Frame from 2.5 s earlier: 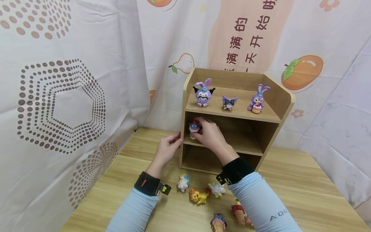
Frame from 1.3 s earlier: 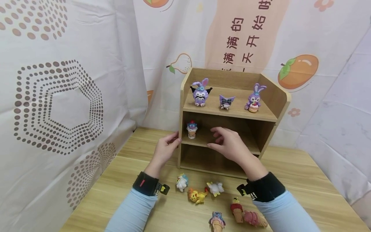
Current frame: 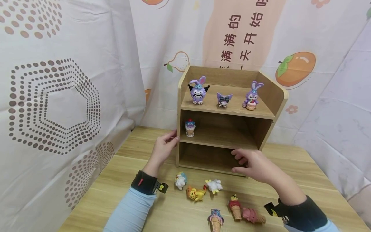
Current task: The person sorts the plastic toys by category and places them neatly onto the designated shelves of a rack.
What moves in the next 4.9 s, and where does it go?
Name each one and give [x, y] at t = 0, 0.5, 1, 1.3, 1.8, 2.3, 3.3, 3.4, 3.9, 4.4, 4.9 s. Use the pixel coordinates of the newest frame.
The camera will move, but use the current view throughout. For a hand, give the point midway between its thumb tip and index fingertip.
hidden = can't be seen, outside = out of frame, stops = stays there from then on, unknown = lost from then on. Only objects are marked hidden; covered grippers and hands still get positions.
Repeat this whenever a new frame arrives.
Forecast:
yellow and red ice cream cone toy: [235, 208] [235, 208] [235, 208] [235, 208] [235, 208] [234, 207] [234, 208] [234, 208] [234, 204] [234, 200] [233, 193]
right hand: [235, 163] [236, 176] [238, 190] [237, 195] [236, 204] [234, 205] [231, 206] [232, 206] [232, 201] [232, 198] [233, 194]

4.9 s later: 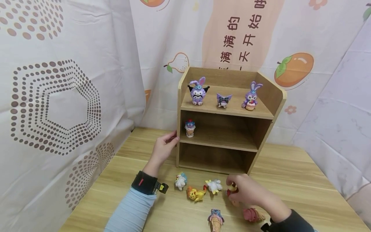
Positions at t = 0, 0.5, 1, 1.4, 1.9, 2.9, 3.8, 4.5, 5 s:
yellow and red ice cream cone toy: [233, 193] [235, 183] [237, 177] [237, 172] [237, 162] [233, 143] [222, 133] [211, 130] [207, 129]
right hand: [232, 194] [234, 184] [236, 178] [238, 174] [239, 164] [236, 142] [225, 132] [214, 128] [209, 127]

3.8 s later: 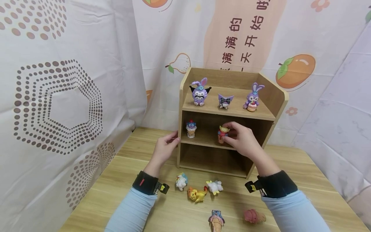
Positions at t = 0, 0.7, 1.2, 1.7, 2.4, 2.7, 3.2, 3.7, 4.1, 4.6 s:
yellow and red ice cream cone toy: [223, 134] [212, 131] [208, 130] stops
right hand: [227, 133] [215, 129] [211, 128] [207, 128] [208, 128] [209, 129] [211, 127] [219, 128] [223, 133] [228, 143]

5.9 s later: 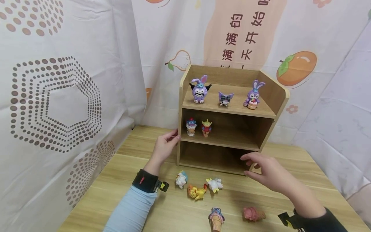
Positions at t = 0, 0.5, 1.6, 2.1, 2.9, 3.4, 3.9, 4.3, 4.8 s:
pink ice cream cone toy: [253, 214] [253, 214] [250, 213] [249, 209] [245, 209] [243, 208] [242, 201] [240, 191] [241, 178]
right hand: [247, 168] [251, 183] [255, 217] [253, 214] [250, 213] [248, 211] [245, 205] [240, 195] [240, 181]

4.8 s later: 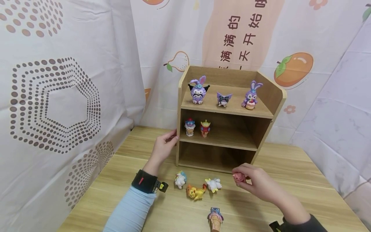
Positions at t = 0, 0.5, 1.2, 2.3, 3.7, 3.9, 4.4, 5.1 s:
pink ice cream cone toy: [239, 178] [241, 164] [239, 151] [234, 133] [224, 129] [224, 128] stops
right hand: [238, 180] [241, 165] [240, 151] [236, 131] [226, 125] stops

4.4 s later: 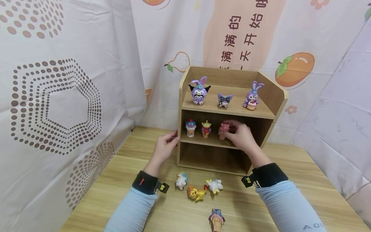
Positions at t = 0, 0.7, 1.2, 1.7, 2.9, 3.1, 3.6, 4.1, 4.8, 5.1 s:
right hand: [226, 128] [226, 128] [226, 128] [227, 128] [238, 134] [238, 139] [234, 152] [229, 163] [227, 176] [225, 185]

